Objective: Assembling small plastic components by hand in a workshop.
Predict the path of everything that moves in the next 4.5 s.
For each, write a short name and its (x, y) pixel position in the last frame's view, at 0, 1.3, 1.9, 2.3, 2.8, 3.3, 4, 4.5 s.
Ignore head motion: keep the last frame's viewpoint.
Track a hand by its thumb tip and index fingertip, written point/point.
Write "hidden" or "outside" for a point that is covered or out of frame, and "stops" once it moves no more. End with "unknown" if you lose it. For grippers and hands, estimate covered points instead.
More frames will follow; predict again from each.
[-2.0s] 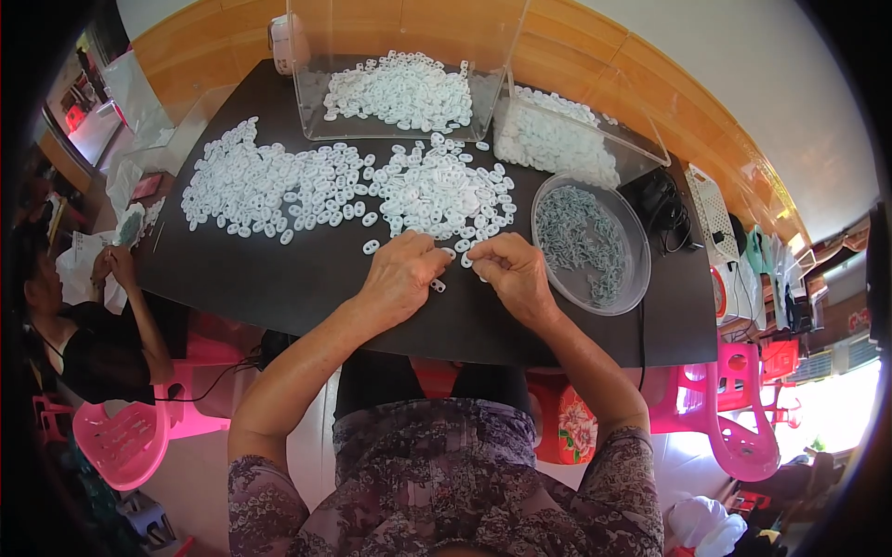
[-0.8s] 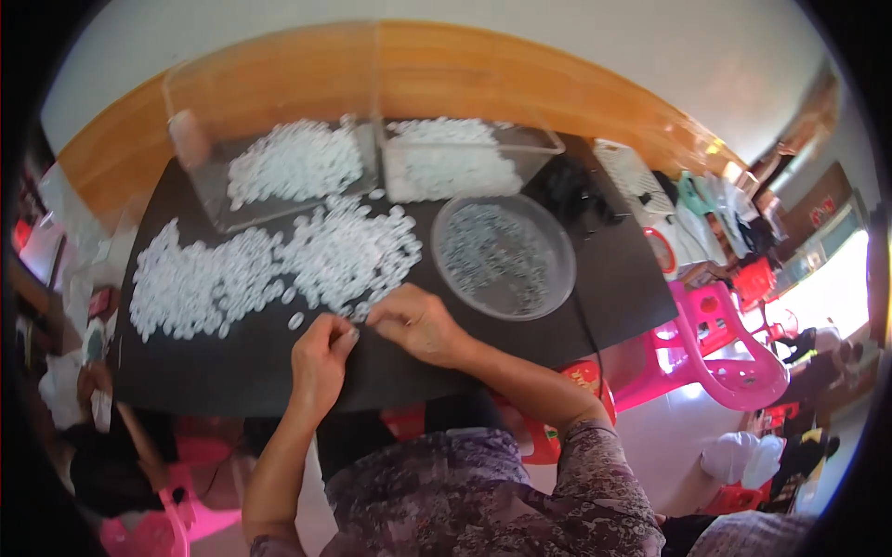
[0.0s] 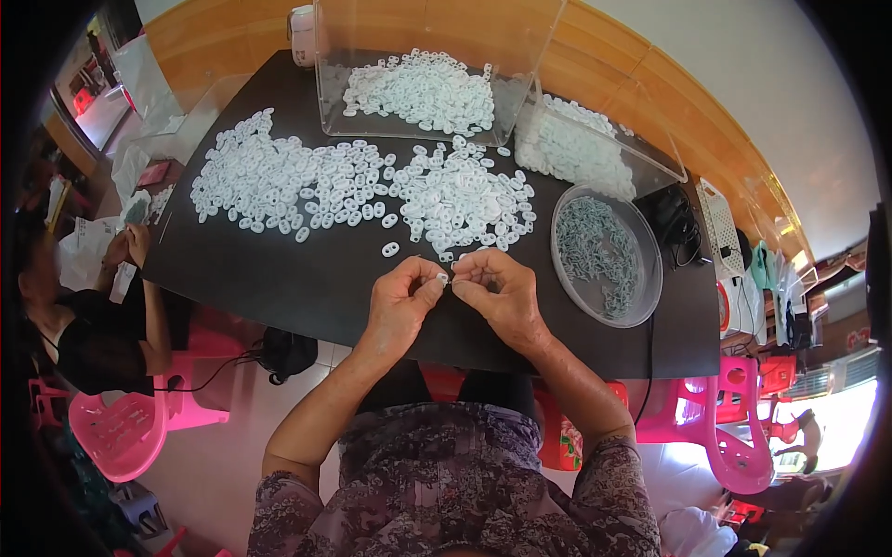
white oval two-hole plastic shell: (390, 249) (390, 249) (390, 249) (390, 249) (396, 256) (420, 264) (416, 270) (417, 272)
small white plastic insert: (442, 278) (427, 275) (421, 282) (382, 274) (375, 272) (398, 279) stops
tiny metal spring: (450, 281) (434, 274) (409, 273) (392, 272) (385, 268) (409, 277) (411, 279) hidden
left hand: (442, 281)/(442, 282) (428, 276)/(432, 274) (425, 285)/(426, 282) (384, 276)/(387, 273) (374, 274)/(376, 269) (402, 285)/(402, 269) (408, 287)/(407, 275) unknown
right hand: (457, 286)/(458, 269) (442, 278)/(439, 269) (433, 285)/(436, 282) (422, 251)/(417, 239) (405, 254)/(402, 244) (430, 260)/(425, 251) (426, 268)/(422, 258) (426, 271)/(424, 259)

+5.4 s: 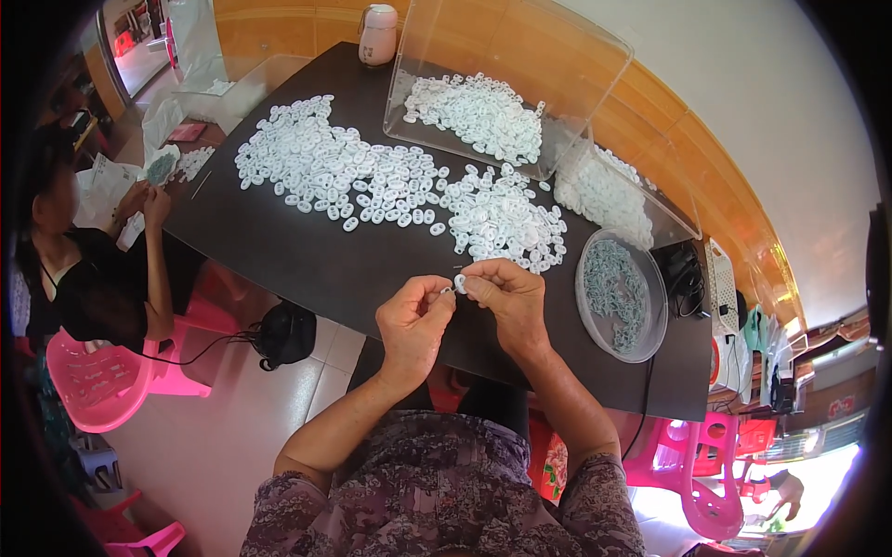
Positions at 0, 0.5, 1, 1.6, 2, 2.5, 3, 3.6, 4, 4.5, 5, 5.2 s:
white oval two-hole plastic shell: (460, 283) (454, 286) (461, 290) (464, 290) (459, 289) (460, 294) (463, 294) (462, 299) (456, 304) (459, 308) (464, 318) (464, 326)
small white plastic insert: (446, 291) (445, 291) hidden hidden hidden hidden hidden (460, 308) (456, 313) (457, 318) hidden hidden
left hand: (450, 295)/(452, 286) (452, 296)/(451, 275) (450, 291)/(454, 273) (456, 296)/(459, 273) (448, 293)/(453, 272) (446, 295)/(453, 279) (450, 297)/(457, 281) (451, 304)/(455, 284) (446, 309)/(450, 289) (445, 314)/(451, 293) (443, 326)/(449, 306) (447, 332)/(451, 313)
right hand: (469, 282)/(466, 274) (467, 288)/(461, 277) (461, 306)/(462, 282) (468, 305)/(466, 277) (462, 307)/(462, 276) (461, 311)/(464, 278) (463, 309)/(468, 280) (458, 315)/(468, 285) (453, 317)/(465, 290) (448, 323)/(465, 294) (450, 327)/(465, 307) (454, 330)/(468, 312)

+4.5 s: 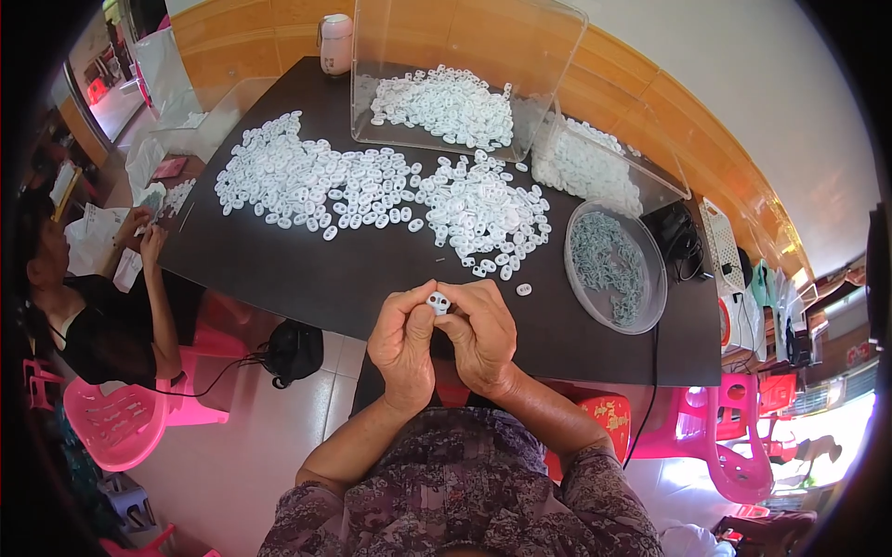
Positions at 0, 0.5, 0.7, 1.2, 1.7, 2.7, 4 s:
white oval two-hole plastic shell: (438, 301) (443, 311) (443, 319) (453, 312) (632, 119) hidden hidden
tiny metal spring: (439, 259) (439, 259) (439, 259) (439, 259) (439, 259) hidden (472, 300)
left hand: (427, 308)/(431, 287) (426, 320)/(432, 300) (430, 325)/(433, 307) (433, 310)/(441, 293) (424, 261)/(425, 248) (462, 276)/(458, 274) (443, 289)/(442, 285)
right hand: (433, 317)/(444, 285) (434, 321)/(446, 298) (437, 323)/(449, 303) (452, 314)/(462, 298) (631, 125)/(632, 116) (489, 290)/(492, 288) (485, 303)/(489, 301)

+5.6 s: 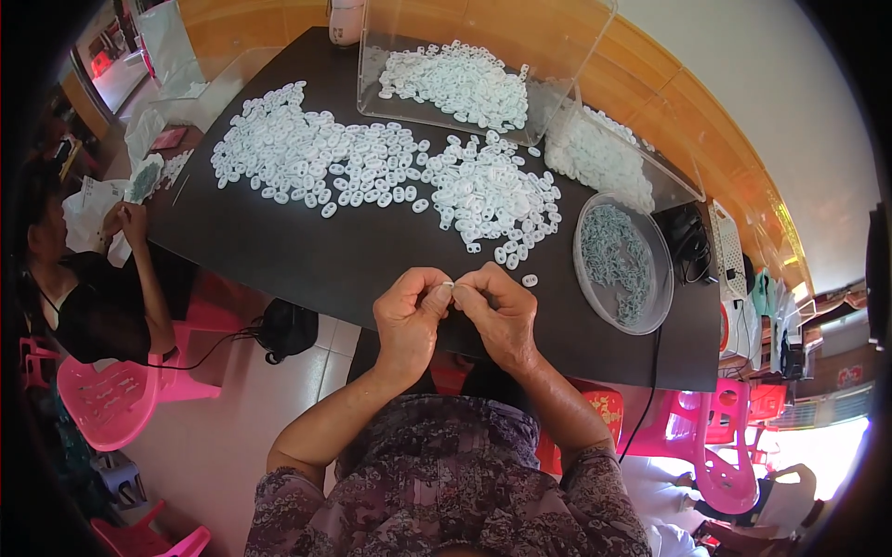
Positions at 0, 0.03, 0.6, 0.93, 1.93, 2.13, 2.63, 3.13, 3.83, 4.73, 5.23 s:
white oval two-hole plastic shell: (530, 280) (530, 280) (530, 280) (529, 280) (526, 279) (526, 281) (471, 287) (474, 279) (461, 277) (471, 274) (480, 276)
small white plastic insert: (447, 284) (448, 284) (445, 278) (439, 274) (438, 266) (438, 266) (449, 275) (447, 281) (446, 285) (462, 280) (469, 286)
left hand: (450, 286)/(451, 283) (450, 286)/(451, 283) (446, 280)/(450, 281) (437, 272)/(439, 276) (438, 264)/(439, 265) (438, 265)/(439, 268) (448, 274)/(452, 272) (447, 283)/(448, 272) (449, 290)/(447, 278) (465, 284)/(466, 260) (473, 279)/(474, 257)
right hand: (459, 291)/(460, 291) (457, 291)/(460, 291) (457, 283)/(457, 286) (486, 278)/(490, 272) (533, 289)/(535, 274) (529, 284)/(530, 277) (473, 287)/(476, 276) (481, 276)/(475, 263) (471, 275)/(466, 262) (481, 278)/(481, 265) (477, 304)/(487, 269)

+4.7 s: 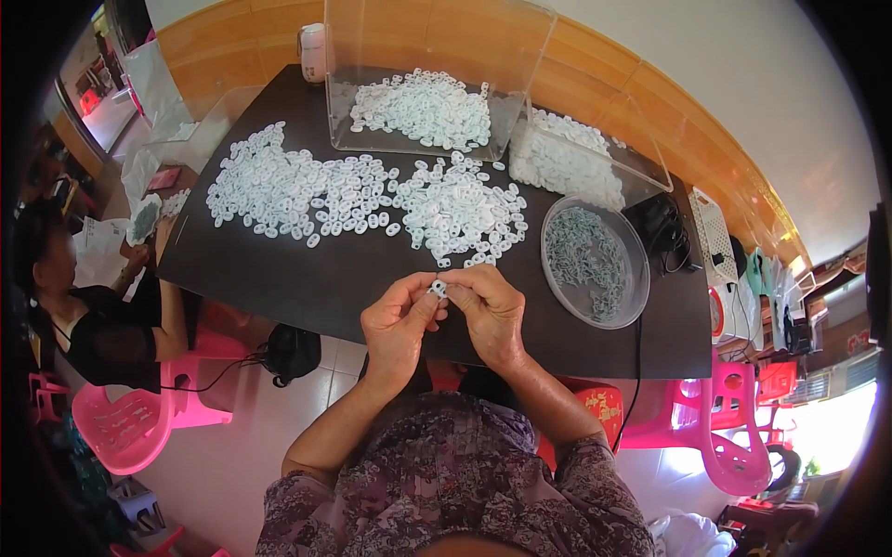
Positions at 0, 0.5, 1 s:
right hand: (449, 289)/(447, 278) (447, 313)/(451, 281) (447, 312)/(450, 283)

